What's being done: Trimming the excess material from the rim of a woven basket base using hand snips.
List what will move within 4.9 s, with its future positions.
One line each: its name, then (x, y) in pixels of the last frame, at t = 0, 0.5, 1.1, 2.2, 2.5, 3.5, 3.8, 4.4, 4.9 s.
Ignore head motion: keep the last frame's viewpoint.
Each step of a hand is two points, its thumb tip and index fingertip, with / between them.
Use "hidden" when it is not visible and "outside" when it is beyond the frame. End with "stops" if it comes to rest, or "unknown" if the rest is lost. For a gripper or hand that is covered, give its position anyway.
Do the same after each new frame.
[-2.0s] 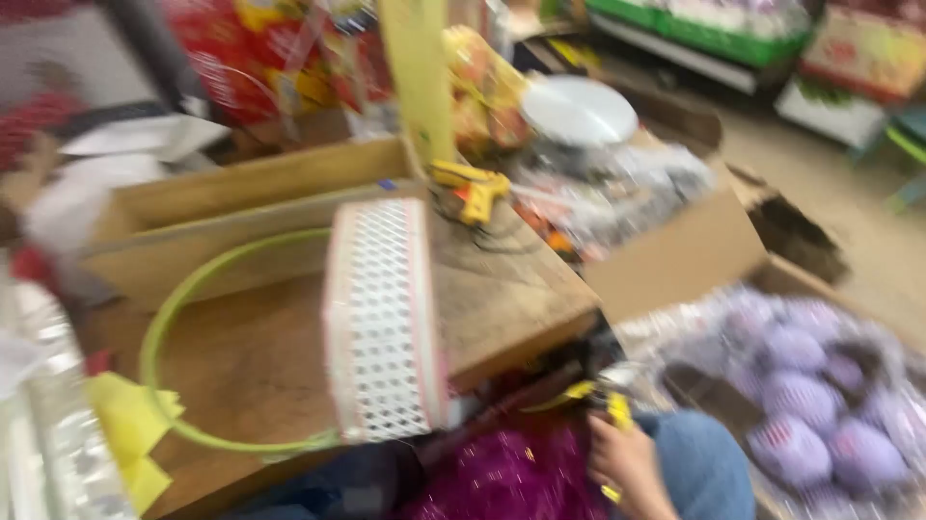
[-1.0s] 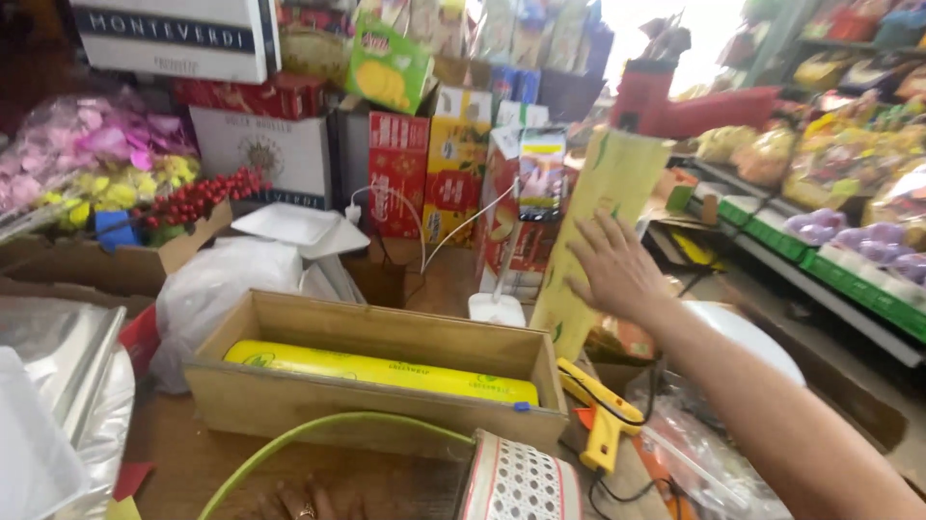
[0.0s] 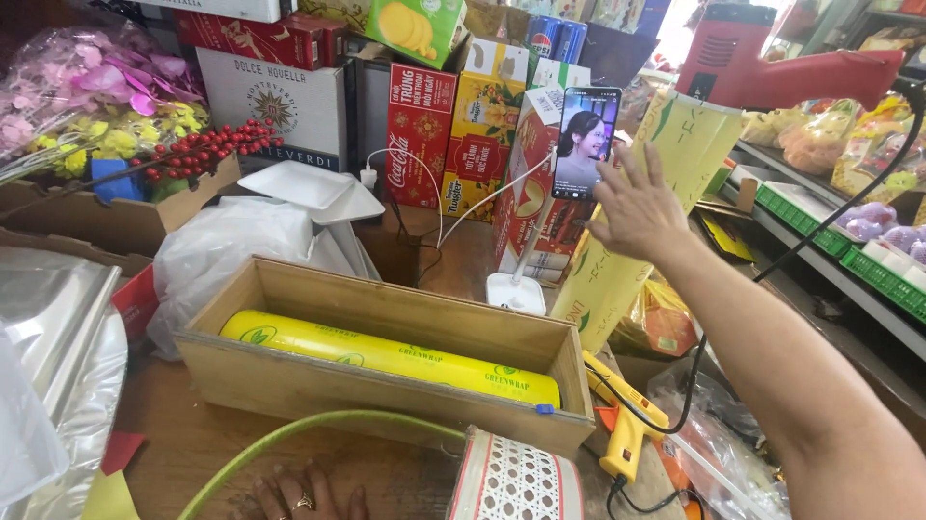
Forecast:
white woven basket with green handle: (518, 484) (518, 484) (518, 484) outside outside outside outside stops
left hand: (362, 490)/(312, 466) (362, 490)/(314, 466) (376, 451)/(358, 456) outside outside outside outside outside outside
right hand: (581, 223)/(600, 192) (579, 238)/(586, 224) outside outside outside outside outside outside outside

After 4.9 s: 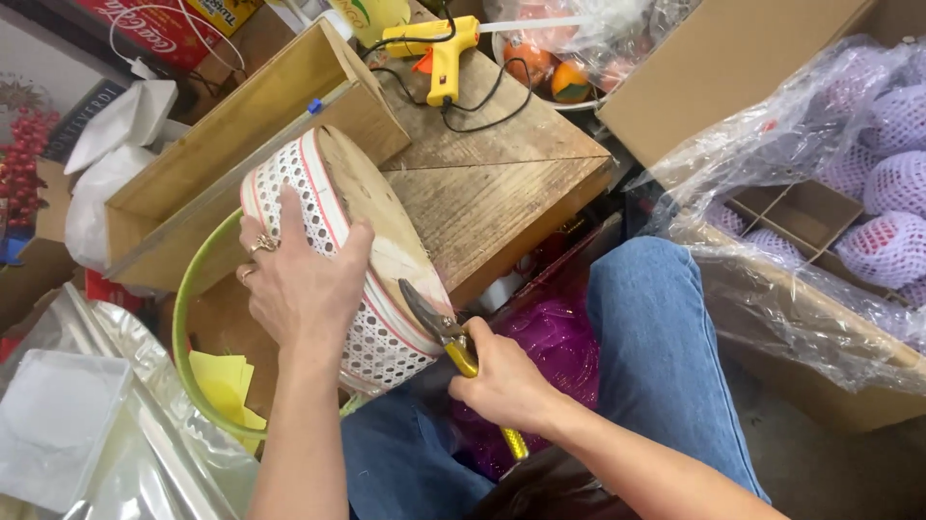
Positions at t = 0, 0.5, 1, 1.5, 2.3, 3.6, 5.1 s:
white woven basket with green handle: (347, 260) (344, 260) (339, 264) (340, 264) (331, 269) (334, 272) (341, 286)
yellow-handled snips: (457, 347) (488, 366) (465, 345) (472, 364) (439, 305) (434, 301) (419, 254)
left hand: (357, 221)/(286, 190) (359, 223)/(286, 193) (359, 233)/(285, 197) (362, 236)/(284, 201) (319, 242)/(282, 217) (370, 276)/(285, 227) (401, 334)/(304, 272)
right hand: (455, 387)/(465, 362) (473, 410)/(476, 369) (462, 392)/(465, 350) (468, 396)/(460, 357) (444, 353)/(448, 308) (417, 337)/(420, 297) (418, 308)/(420, 283)

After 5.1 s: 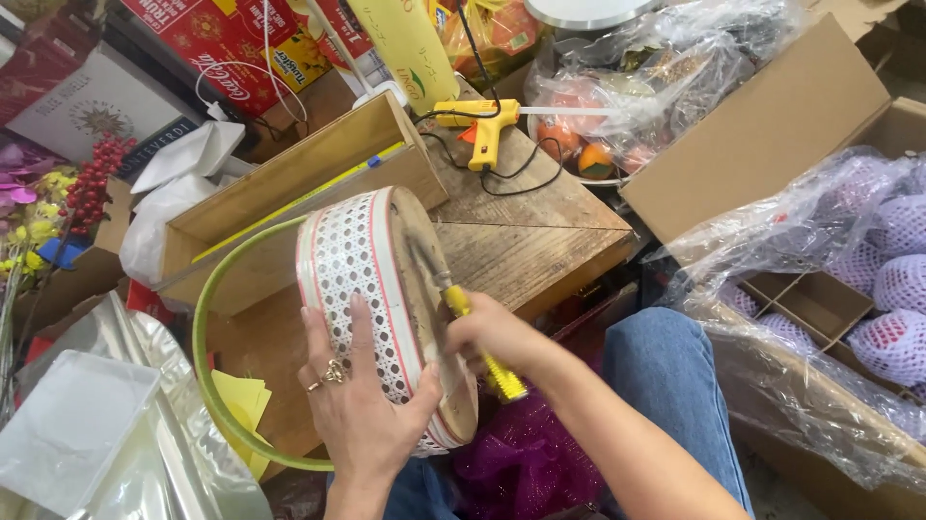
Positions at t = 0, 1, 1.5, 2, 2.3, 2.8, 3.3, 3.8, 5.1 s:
white woven basket with green handle: (382, 318) (384, 324) (386, 320) (387, 343) (402, 342) (309, 277) (334, 279) (341, 265) (353, 265)
yellow-handled snips: (454, 298) (470, 316) (520, 313) (582, 470) (580, 423) (506, 378) (430, 368) (491, 331) (435, 347)
left hand: (431, 370)/(356, 301) (432, 364)/(354, 299) (432, 364)/(357, 297) (411, 352)/(318, 306) (414, 234)/(356, 213) (331, 274)/(221, 236) (367, 283)/(280, 252) (383, 284)/(295, 251) (371, 277)/(283, 247)
right hand: (449, 347)/(453, 324) (454, 341)/(455, 315) (499, 341)/(483, 352) (561, 501)/(542, 455) (558, 460)/(555, 421) (487, 421)/(502, 327) (464, 399)/(444, 343) (478, 369)/(505, 285) (456, 405)/(433, 314)

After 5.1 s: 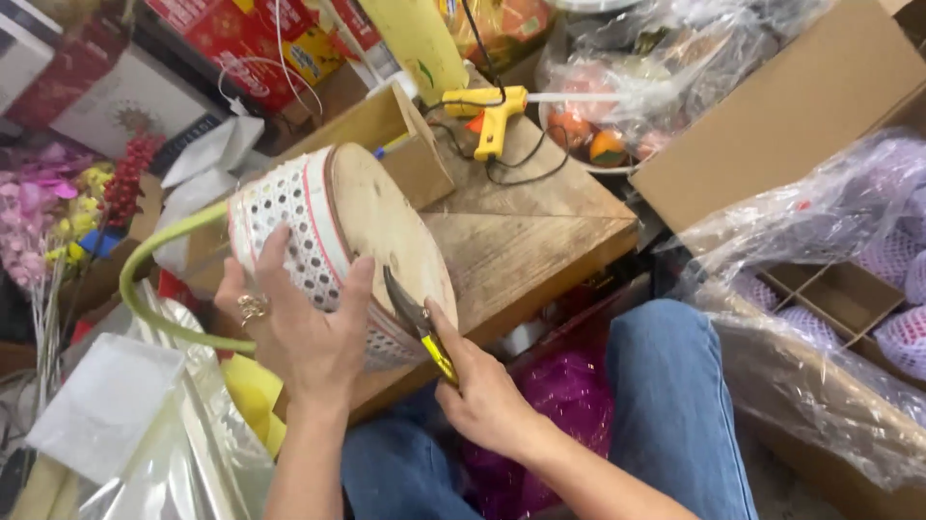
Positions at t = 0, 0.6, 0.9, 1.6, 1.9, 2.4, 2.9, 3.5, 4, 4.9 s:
white woven basket with green handle: (344, 257) (348, 303) (346, 347) (353, 403) (366, 434) (354, 339) (374, 327) (377, 332) (385, 332) (377, 350)
yellow-handled snips: (430, 338) (449, 354) (430, 382) (446, 427) (454, 475) (498, 434) (464, 416) (478, 410) (479, 412) (457, 373)
left hand: (361, 269)/(279, 240) (318, 232)/(268, 198) (335, 304)/(305, 254) (338, 399)/(309, 340) (335, 335)/(295, 316) (347, 323)/(286, 292) (390, 320)/(337, 300) (398, 326)/(345, 302) (414, 336)/(353, 311) (434, 400)/(365, 369)
right hand: (449, 394)/(428, 305) (440, 409)/(446, 327) (445, 437)/(441, 342) (471, 484)/(453, 378) outside/(449, 421) (510, 491)/(487, 386) (504, 454)/(476, 379) (490, 473)/(474, 355) (495, 464)/(469, 363) (471, 415)/(451, 341)

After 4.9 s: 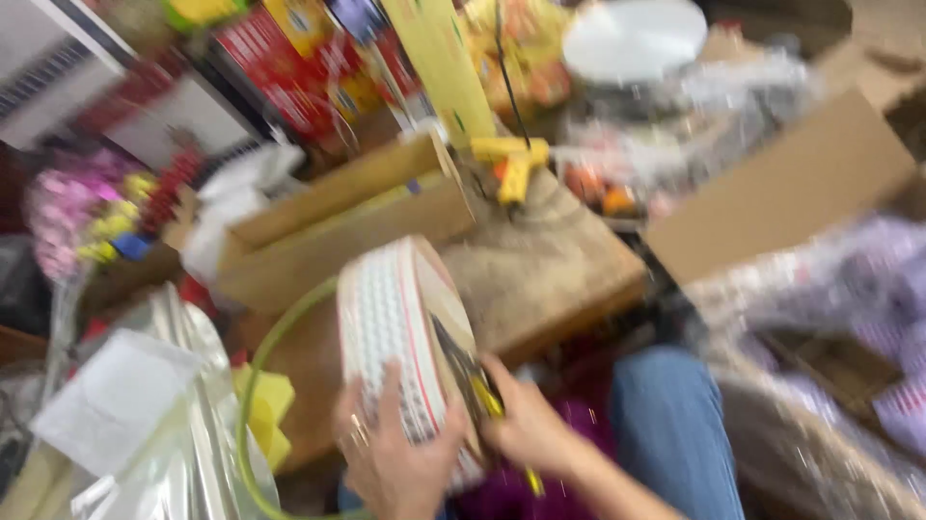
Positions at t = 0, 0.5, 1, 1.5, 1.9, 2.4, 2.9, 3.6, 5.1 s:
white woven basket with green handle: (405, 354) (400, 359) (394, 363) (388, 368) (387, 366) (372, 369) (377, 369) (369, 371) (364, 375)
yellow-handled snips: (477, 383) (475, 381) (472, 380) (479, 398) (442, 355) (516, 332) (530, 312) (493, 277) (493, 277)

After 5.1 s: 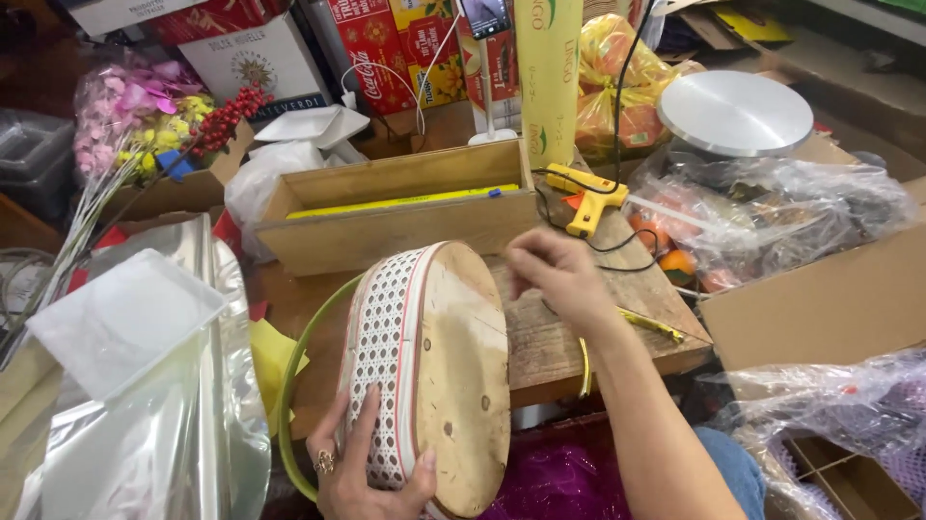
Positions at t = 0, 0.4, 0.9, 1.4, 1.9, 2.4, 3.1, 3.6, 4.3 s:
yellow-handled snips: (605, 321) (605, 321) (605, 321) (583, 340) (471, 334) (452, 353) (504, 357) (504, 313) (582, 314)
left hand: (429, 459)/(371, 397) (434, 465)/(374, 405) (468, 454)/(405, 392) (457, 446)/(394, 378) (432, 435)/(372, 380) (429, 435)/(371, 380) (445, 438)/(382, 378) (461, 454)/(392, 387) (452, 446)/(397, 381)
right hand: (510, 253)/(511, 260) (459, 254)/(458, 266) (538, 316)/(590, 285) (585, 360)/(596, 349) (483, 374)/(492, 320) (493, 364)/(515, 313) (504, 379)/(503, 344) (499, 358)/(488, 333) (547, 322)/(579, 294)

